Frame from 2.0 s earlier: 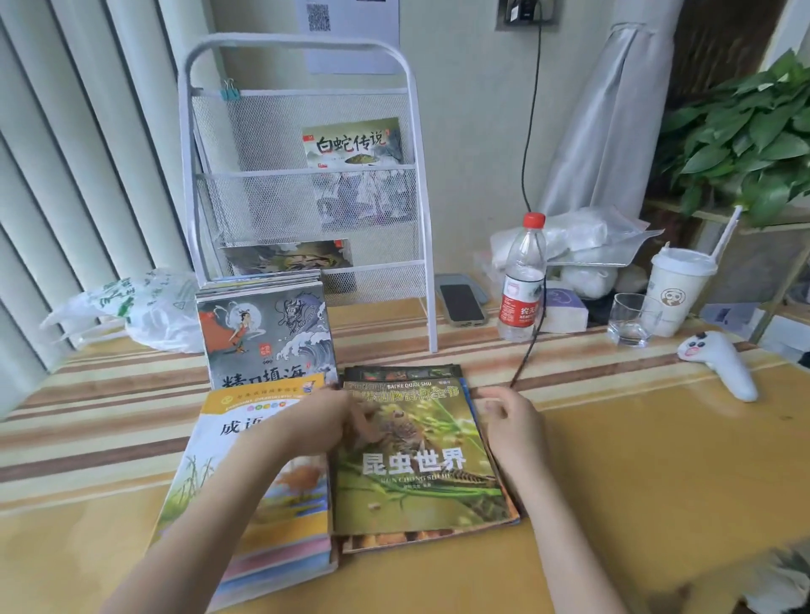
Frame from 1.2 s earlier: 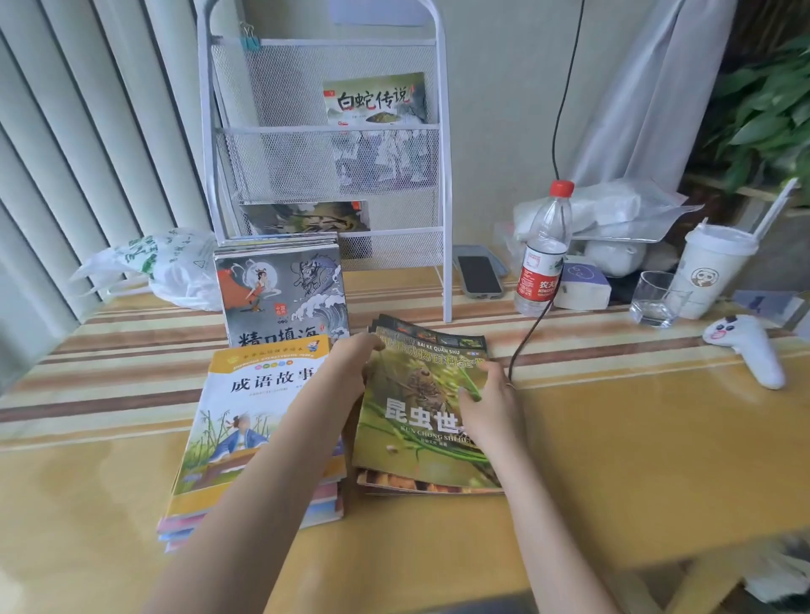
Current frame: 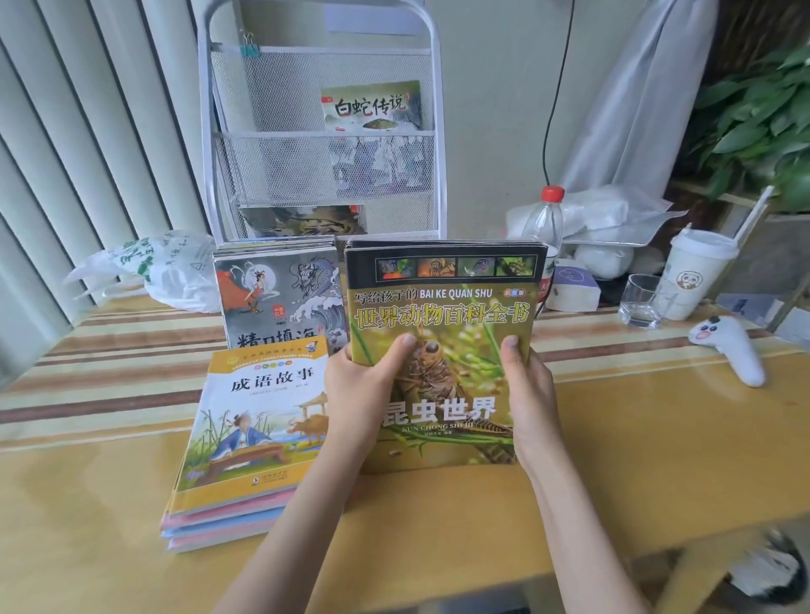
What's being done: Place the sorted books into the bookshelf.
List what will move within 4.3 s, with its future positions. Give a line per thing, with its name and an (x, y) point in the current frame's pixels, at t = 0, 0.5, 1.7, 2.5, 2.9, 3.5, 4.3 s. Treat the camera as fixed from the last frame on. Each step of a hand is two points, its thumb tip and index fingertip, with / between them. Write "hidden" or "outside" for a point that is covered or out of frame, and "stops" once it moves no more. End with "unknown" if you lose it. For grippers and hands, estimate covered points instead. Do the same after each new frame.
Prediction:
stack of green insect books: (439, 354) (536, 408) (524, 422) stops
stack of yellow idiom story books: (253, 430) (253, 430) (251, 439) (236, 430) (336, 410) (349, 392) (381, 426)
left hand: (408, 334)/(410, 343) (492, 363)/(456, 373) (230, 365)/(228, 385) (253, 321)/(241, 338) (336, 310)/(324, 292) (331, 337)/(339, 350) (360, 356)/(318, 374)
right hand: (500, 337)/(480, 334) (570, 352)/(588, 364) (310, 409)/(326, 379) (312, 391)/(332, 359) (424, 347)/(432, 303) (404, 329)/(400, 331) (407, 362)/(451, 383)

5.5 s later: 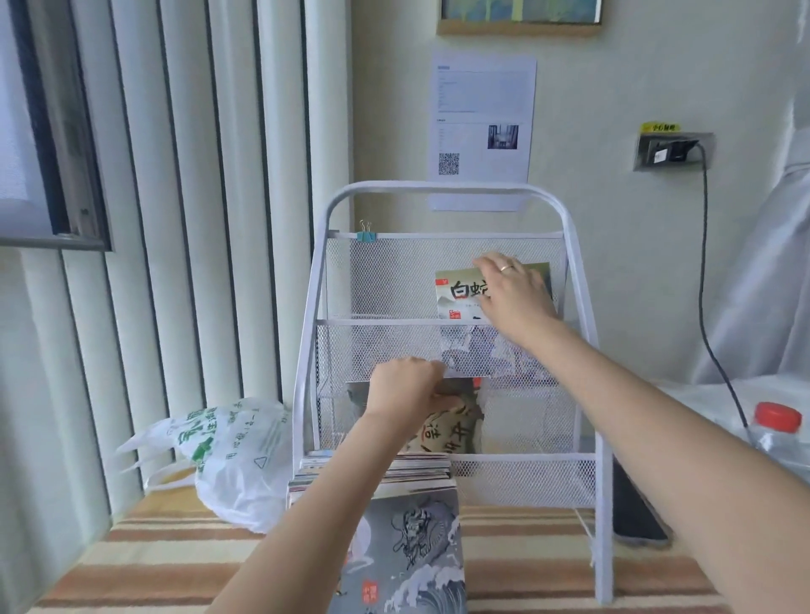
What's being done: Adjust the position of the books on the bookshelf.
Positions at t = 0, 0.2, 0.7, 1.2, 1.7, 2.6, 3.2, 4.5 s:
White Snake picture book: (494, 323) (497, 327) (505, 304) (657, 358) outside outside outside (374, 603)
dark Nuwa picture book: (424, 418) (423, 420) (428, 414) (368, 488) outside outside hidden hidden
stack of small mythology picture books: (392, 538) (392, 538) (392, 538) (392, 538) (392, 538) (392, 538) (392, 538) (376, 572)
left hand: (462, 392)/(432, 379) (463, 391)/(428, 379) (450, 376)/(429, 379) (334, 400)/(311, 415) (419, 606)/outside outside outside (353, 556)/(322, 526)
right hand: (477, 293)/(476, 258) (467, 297)/(479, 264) (498, 287)/(482, 274) (621, 283)/(631, 200) (548, 594)/(496, 461) (658, 597)/outside outside/(657, 576) (401, 536)/(421, 517)

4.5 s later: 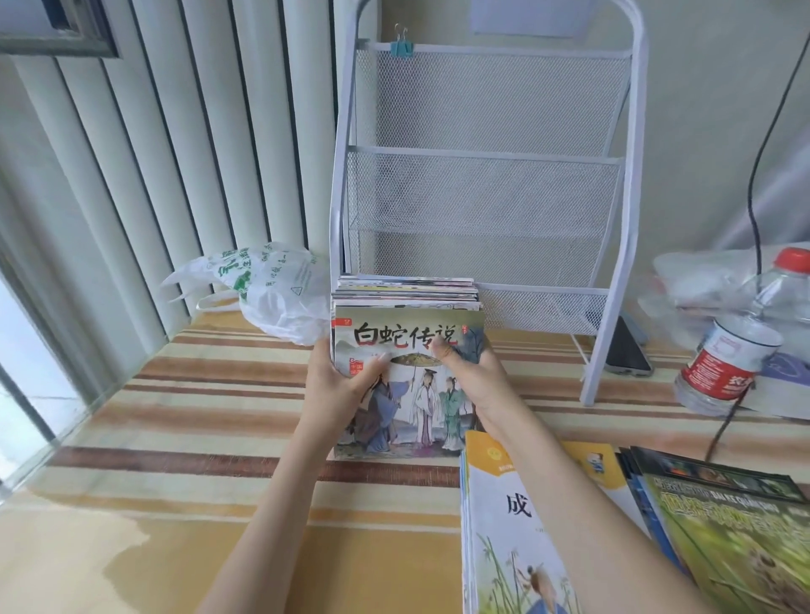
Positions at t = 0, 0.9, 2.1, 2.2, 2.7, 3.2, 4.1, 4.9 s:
White Snake picture book: (405, 382) (359, 396) (323, 449) (316, 484) (311, 540) stops
stack of small mythology picture books: (405, 367) (354, 387) (322, 464) (312, 507) (309, 557) (308, 539) stops
white mesh book rack: (485, 187) (485, 187) (485, 187) (485, 187) (485, 187) (485, 187) (490, 191) (516, 218)
left hand: (387, 353)/(359, 332) (340, 403)/(296, 350) (304, 416)/(284, 449) (301, 463)/(270, 499) (292, 519)/(223, 548) (293, 412)/(239, 428) (341, 237)/(344, 253) (316, 286)/(322, 288)
right hand: (429, 338)/(445, 331) (372, 377)/(376, 367) (359, 378)/(385, 405) (352, 414)/(388, 428) (335, 481)/(409, 459) (422, 378)/(476, 330) (604, 298)/(589, 322) (648, 336)/(624, 353)

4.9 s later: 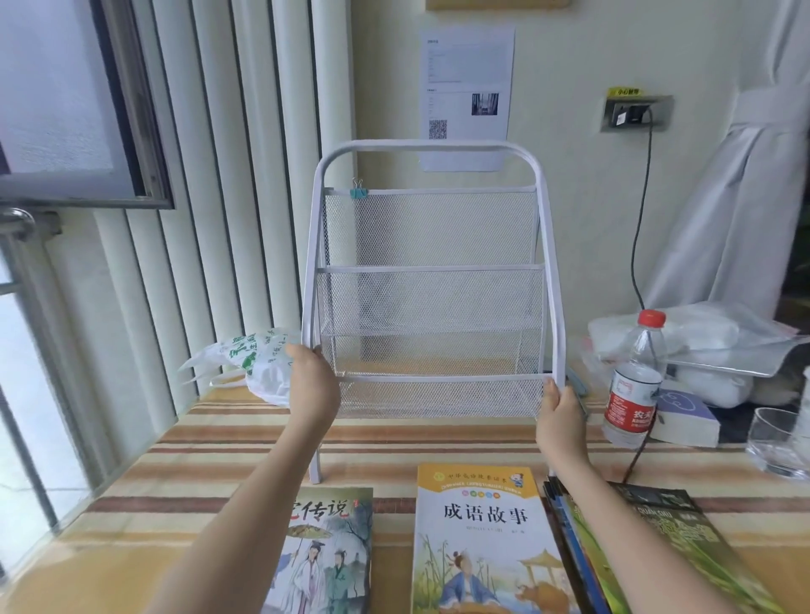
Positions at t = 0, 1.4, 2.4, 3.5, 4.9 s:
stack of yellow idiom story books: (490, 551) (488, 559) (481, 510) (384, 259) (367, 319)
left hand: (305, 356)/(309, 357) (436, 495)/(427, 505) (474, 456)/(432, 419) (379, 232)/(350, 210) (357, 287)/(345, 283)
right hand: (550, 379)/(540, 395) (510, 518)/(538, 507) (520, 483)/(524, 440) (417, 226)/(430, 215) (385, 284)/(392, 284)

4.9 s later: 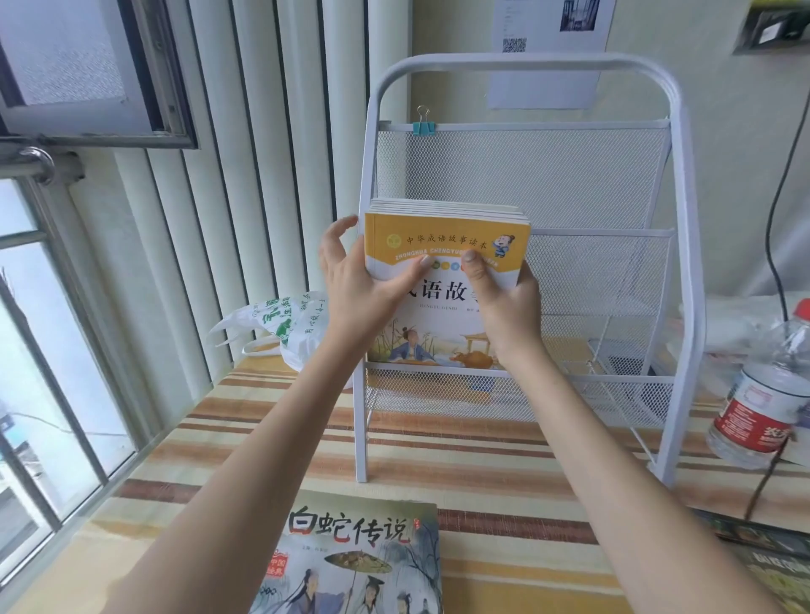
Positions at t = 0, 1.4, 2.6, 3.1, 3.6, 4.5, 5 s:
stack of yellow idiom story books: (440, 297) (443, 321) (440, 333) stops
White Snake picture book: (348, 563) (348, 563) (348, 563) (348, 563) outside (343, 602) (330, 565)
stack of small mythology picture books: (348, 566) (348, 566) (348, 566) (348, 566) outside outside outside
white mesh book rack: (525, 266) (525, 266) (526, 273) (536, 281) stops
left hand: (430, 255)/(407, 248) (415, 221)/(410, 241) (368, 295)/(366, 311) (333, 394)/(307, 405) (252, 595)/(282, 600) outside/(273, 579) (250, 605)/(231, 506)
right hand: (467, 252)/(471, 251) (470, 220)/(471, 233) (542, 356)/(565, 419) (470, 520)/(477, 500) (402, 587)/(430, 534) (410, 590)/(441, 518) (386, 566)/(397, 499)

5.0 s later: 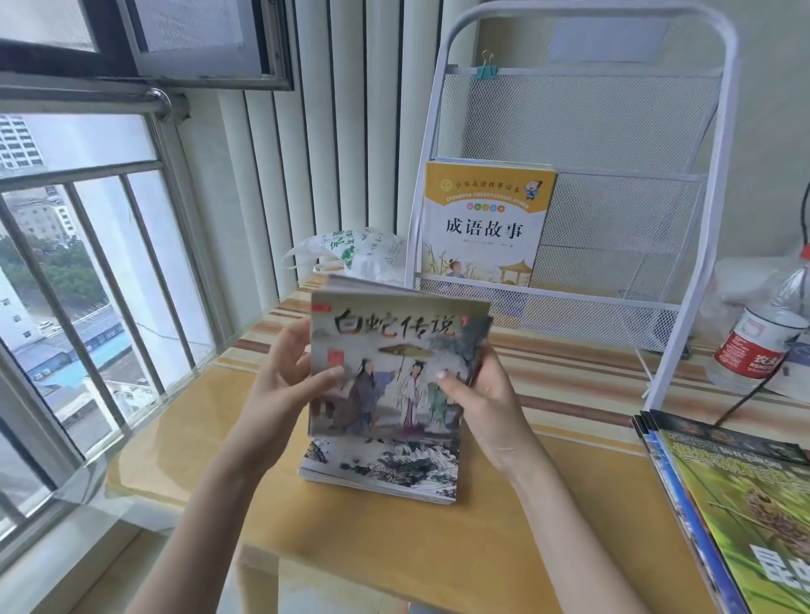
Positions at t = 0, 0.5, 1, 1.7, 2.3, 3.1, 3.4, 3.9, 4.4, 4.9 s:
White Snake picture book: (392, 367) (384, 380) (394, 373) (485, 68) (514, 80) (494, 141) stops
stack of small mythology picture books: (382, 462) (382, 462) (382, 462) (382, 462) (382, 462) (382, 462) (382, 462) (382, 462) (385, 428) (413, 403)
left hand: (347, 371)/(334, 322) (368, 344)/(335, 304) (382, 348)/(356, 323) (477, 41)/(431, 19) (509, 50)/(487, 44) (478, 111)/(469, 104) (464, 109)/(475, 76) (386, 144)/(386, 125) (357, 371)/(353, 381) (404, 346)/(395, 344)
right hand: (429, 371)/(439, 337) (412, 347)/(450, 374) (422, 341)/(438, 370) outside outside/(533, 27) (489, 72)/(494, 99) (488, 88)/(494, 73) (562, 189)/(565, 166) (423, 420)/(447, 390) (446, 393)/(472, 378)

